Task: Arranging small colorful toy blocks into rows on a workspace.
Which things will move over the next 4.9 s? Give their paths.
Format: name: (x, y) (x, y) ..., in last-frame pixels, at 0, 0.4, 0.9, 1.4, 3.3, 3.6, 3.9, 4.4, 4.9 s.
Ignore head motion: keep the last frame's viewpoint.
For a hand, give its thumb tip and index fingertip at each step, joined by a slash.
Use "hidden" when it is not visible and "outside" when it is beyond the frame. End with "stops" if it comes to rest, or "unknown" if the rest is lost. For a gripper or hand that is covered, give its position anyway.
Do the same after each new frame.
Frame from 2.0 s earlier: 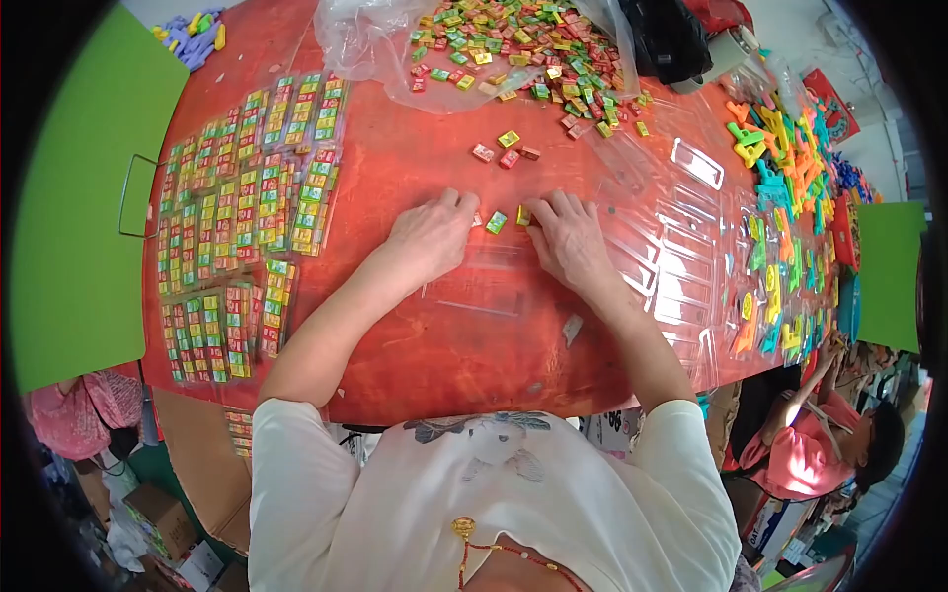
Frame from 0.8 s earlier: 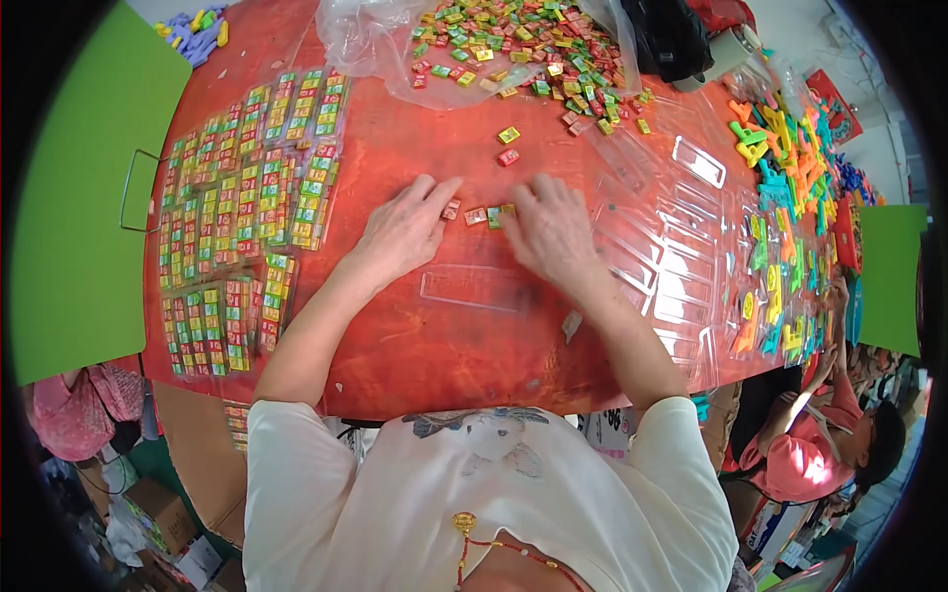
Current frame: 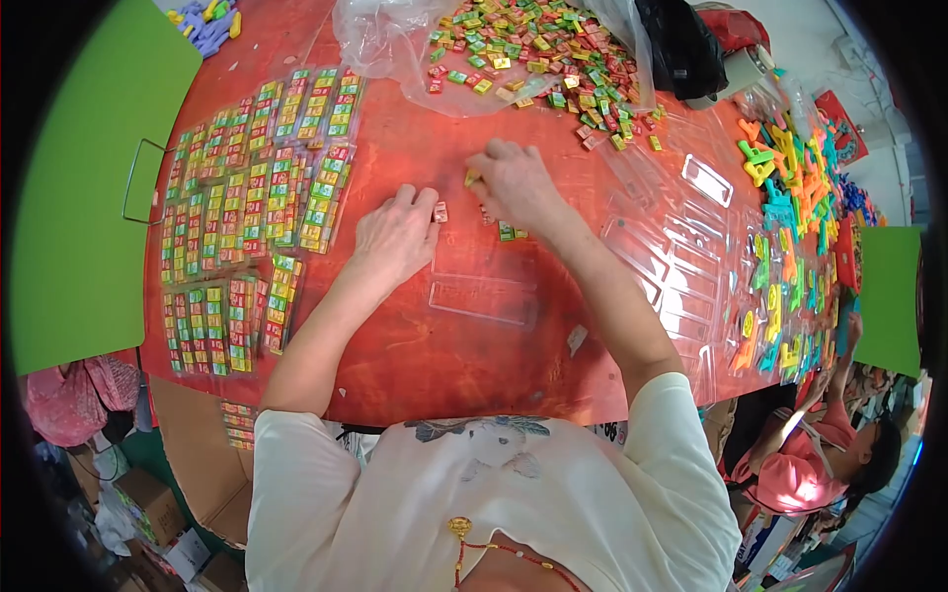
red toy block: (487, 218) (487, 218) (488, 225) (485, 221) hidden (498, 270) hidden hidden hidden
green toy block: (505, 231) (506, 226) (501, 219) (500, 217) (507, 259) (511, 272) hidden hidden hidden
yellow toy block: (520, 231) (518, 224) (514, 223) (511, 221) (519, 262) (524, 275) hidden hidden hidden
yellow toy block: (472, 178) (467, 220) (474, 226) (471, 221) hidden (471, 269) (467, 261) (476, 270) (481, 264)
red toy block: (524, 168) (524, 168) (524, 168) (504, 185) hidden (484, 272) (486, 273) hidden hidden
left hand: (431, 224)/(424, 208) (440, 232)/(438, 208) (467, 243)/(476, 200) (460, 237)/(461, 200) (483, 269)/(487, 249) (473, 289)/(479, 242) (468, 284)/(460, 223) unknown
right hand: (478, 183)/(483, 172) (512, 241)/(502, 202) (515, 217)/(513, 189) (507, 197)/(502, 176) (519, 270)/(516, 248) (532, 290)/(532, 254) (499, 285)/(496, 262) (499, 281)/(482, 262) (510, 284)/(496, 266)

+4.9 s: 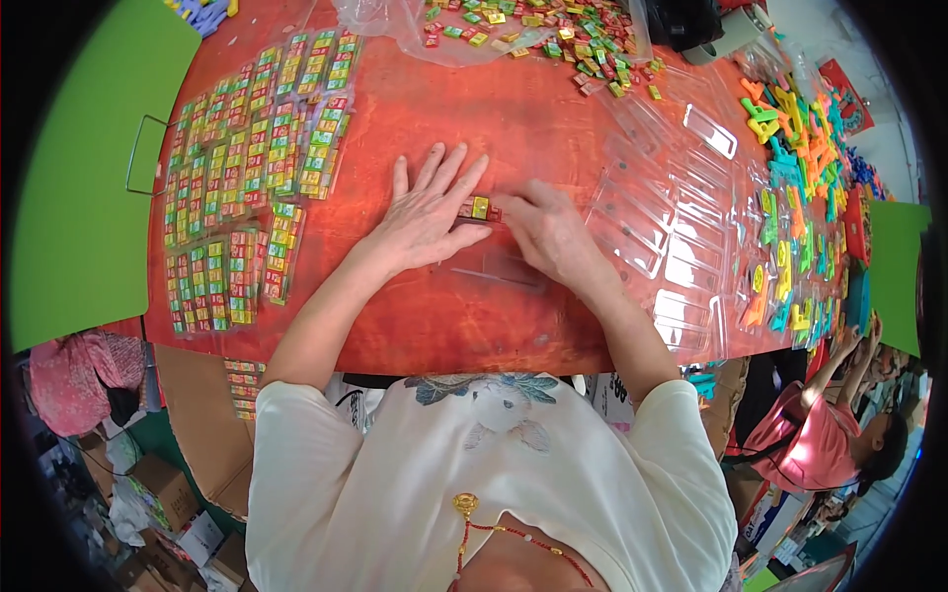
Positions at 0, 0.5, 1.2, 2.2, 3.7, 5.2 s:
clear plastic tray: (481, 212) (502, 208) (494, 199) (326, 221) (260, 241) hidden
clear plastic tray: (493, 265) (493, 265) (493, 265) (493, 265) (445, 239) hidden
left hand: (485, 232)/(478, 158) (499, 225)/(506, 172) (494, 221)/(500, 169) (355, 242)/(340, 197) (291, 245)/(262, 204) (490, 35)/(501, 19)
right hand: (509, 224)/(495, 206) (542, 230)/(542, 208) (538, 203)/(535, 194) (499, 206)/(490, 182) (447, 260)/(432, 217) (499, 25)/(510, 5)

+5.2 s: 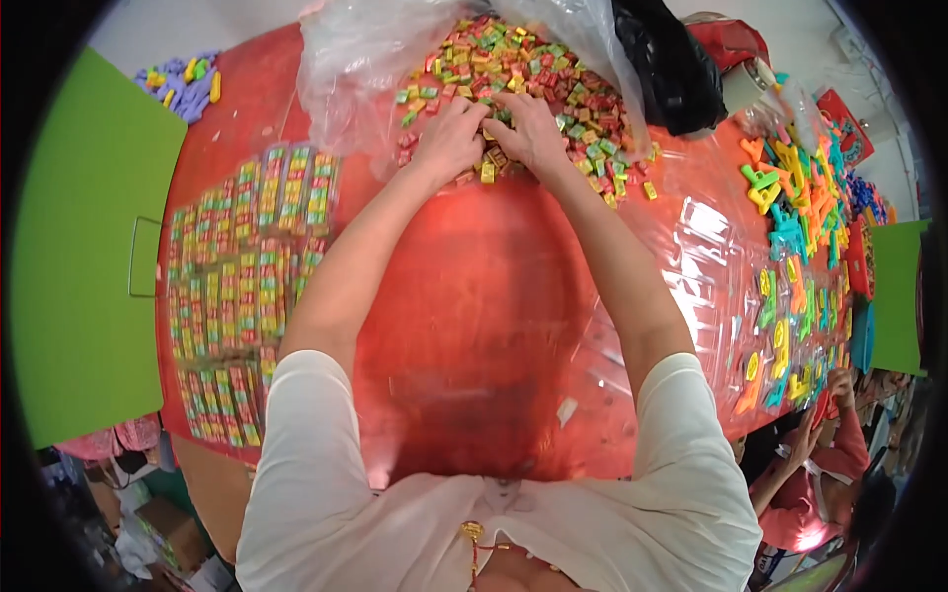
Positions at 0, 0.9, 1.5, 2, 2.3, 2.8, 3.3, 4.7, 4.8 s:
clear plastic tray: hidden (442, 384) (438, 397) (442, 434) stops
yellow toy block: hidden (406, 301) (404, 303) (399, 321) (411, 339) stops
red toy block: hidden (421, 319) (421, 319) (421, 319) (418, 341) (405, 366) stops
red toy block: hidden hidden hidden hidden hidden (441, 348) (422, 350) stops
green toy block: hidden hidden (390, 291) (390, 291) (390, 291) (383, 325) hidden (398, 354) (398, 354)
yellow toy block: hidden hidden hidden hidden hidden (412, 277) (412, 277) (396, 288) (392, 302)
left hand: (476, 135)/(487, 113) (391, 318)/(389, 282) (392, 321)/(404, 294) (391, 331)/(391, 312) (411, 345)/(396, 326) (386, 333)/(372, 328) (417, 365)/(392, 332) (389, 299)/(381, 280) (384, 313)/(377, 296)
right hand: (485, 124)/(495, 96) (470, 404)/(458, 374) (465, 405)/(456, 383) (455, 380)/(453, 363) (430, 347)/(436, 339) (454, 340)/(461, 333) (460, 318)/(462, 306) (463, 308)/(473, 296) (463, 308)/(471, 293)

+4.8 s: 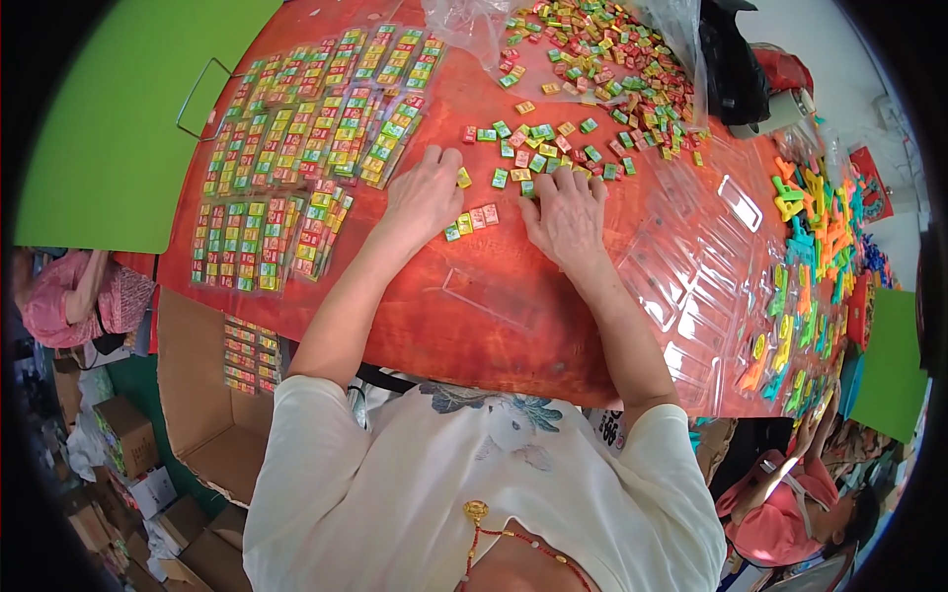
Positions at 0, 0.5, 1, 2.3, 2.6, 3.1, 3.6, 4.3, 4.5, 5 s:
clear plastic tray: (492, 299) (492, 299) (492, 299) (492, 299) (492, 299) (492, 299) (493, 303) (492, 278) (462, 271) (340, 225)
yellow toy block: (465, 223) (465, 223) (469, 219) (469, 221) (468, 221) (470, 222) (472, 243) (475, 273) (449, 269) hidden
red toy block: (478, 218) (478, 218) (481, 213) (481, 215) (480, 215) (482, 217) (496, 296) (488, 275) (463, 268) hidden
red toy block: (490, 215) (490, 215) (494, 209) (494, 210) (493, 210) (493, 217) (508, 303) (502, 276) (476, 267) hidden
green toy block: (452, 231) (452, 231) (458, 226) (457, 228) (459, 229) (465, 255) (472, 283) hidden hidden hidden
yellow toy block: (462, 178) (427, 236) (448, 235) hidden hidden hidden hidden hidden hidden hidden
green toy block: (527, 188) (506, 192) (506, 205) (507, 205) (505, 206) (506, 218) (519, 311) (515, 278) (491, 267) hidden
yellow toy block: hidden hidden hidden (517, 189) (518, 206) hidden hidden (527, 280) (504, 270) hidden
left hand: (451, 187)/(449, 169) (422, 247)/(416, 227) (443, 251)/(437, 209) (450, 251)/(442, 209) (453, 249)/(448, 210) (456, 239)/(458, 211) (463, 303)/(489, 274) (480, 296)/(480, 234) (454, 291)/(444, 225) (373, 245)/(368, 206)
right hand: (528, 200)/(539, 187) (521, 201)/(512, 181) (511, 222)/(503, 192) (527, 192)/(515, 182) (526, 216)/(505, 193) (513, 227)/(503, 208) (518, 329)/(519, 292) (526, 298)/(530, 255) (511, 290)/(505, 250) (530, 292)/(524, 256)

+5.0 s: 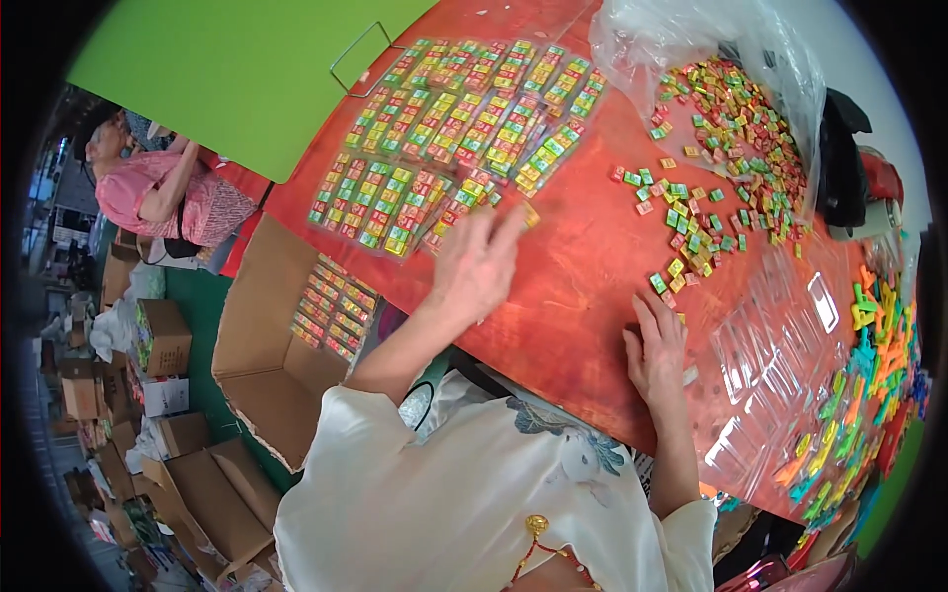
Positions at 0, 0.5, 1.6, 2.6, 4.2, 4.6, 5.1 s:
clear plastic tray: (496, 216) (412, 185) hidden hidden hidden hidden hidden
left hand: (510, 246)/(521, 209) (418, 205)/(406, 175) (590, 252)/(618, 231) (614, 243)/(620, 228) (609, 290)/(626, 269) (605, 293)/(616, 274) (605, 293)/(614, 273)
right hand: (631, 334)/(637, 299) (654, 336)/(664, 306) (627, 305)/(637, 283) (616, 282)/(627, 269) (633, 301)/(648, 282) (639, 317)/(653, 300) (640, 307)/(648, 286)

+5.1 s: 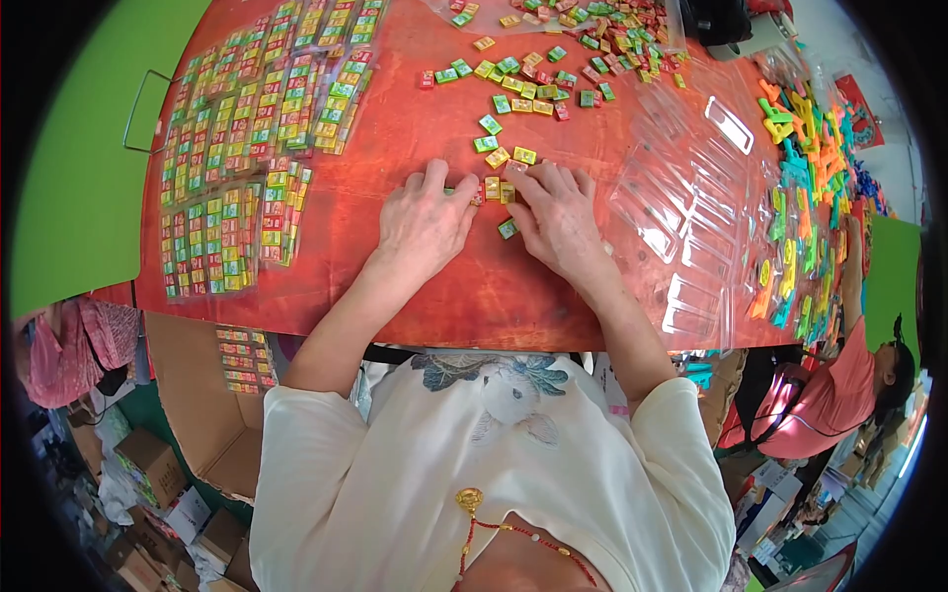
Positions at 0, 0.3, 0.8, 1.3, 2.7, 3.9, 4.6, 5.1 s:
clear plastic tray: hidden hidden hidden hidden (493, 285) (493, 285) (486, 253) (484, 245)
green toy block: (447, 191) (446, 192) (444, 194) (442, 197) hidden (457, 244) hidden hidden
red toy block: hidden hidden hidden (459, 193) hidden hidden (468, 256) (466, 251)
red toy block: (477, 194) (475, 195) (469, 195) (473, 192) (470, 198) (484, 256) (483, 254) (481, 247)
yellow toy block: (492, 188) (492, 188) (492, 188) (492, 188) (487, 195) (500, 254) (497, 254) (493, 247)
yellow toy block: (507, 192) (506, 193) (506, 193) (506, 193) hidden (512, 253) (512, 253) (507, 243)
green toy block: (508, 228) (510, 226) (514, 195) (519, 191) hidden hidden (525, 248) (521, 239)
left hand: (468, 208)/(468, 183) (467, 208)/(466, 181) (456, 215)/(466, 174) (444, 212)/(443, 163) (454, 211)/(458, 186) (468, 264)/(474, 236) (469, 293)/(458, 223) (477, 280)/(452, 214)
right hand: (513, 206)/(511, 180) (513, 241)/(522, 219) (528, 222)/(525, 185) (635, 202)/(655, 176) (498, 211)/(497, 183) (517, 263)/(512, 236) (529, 260)/(534, 246) (537, 243)/(527, 231)

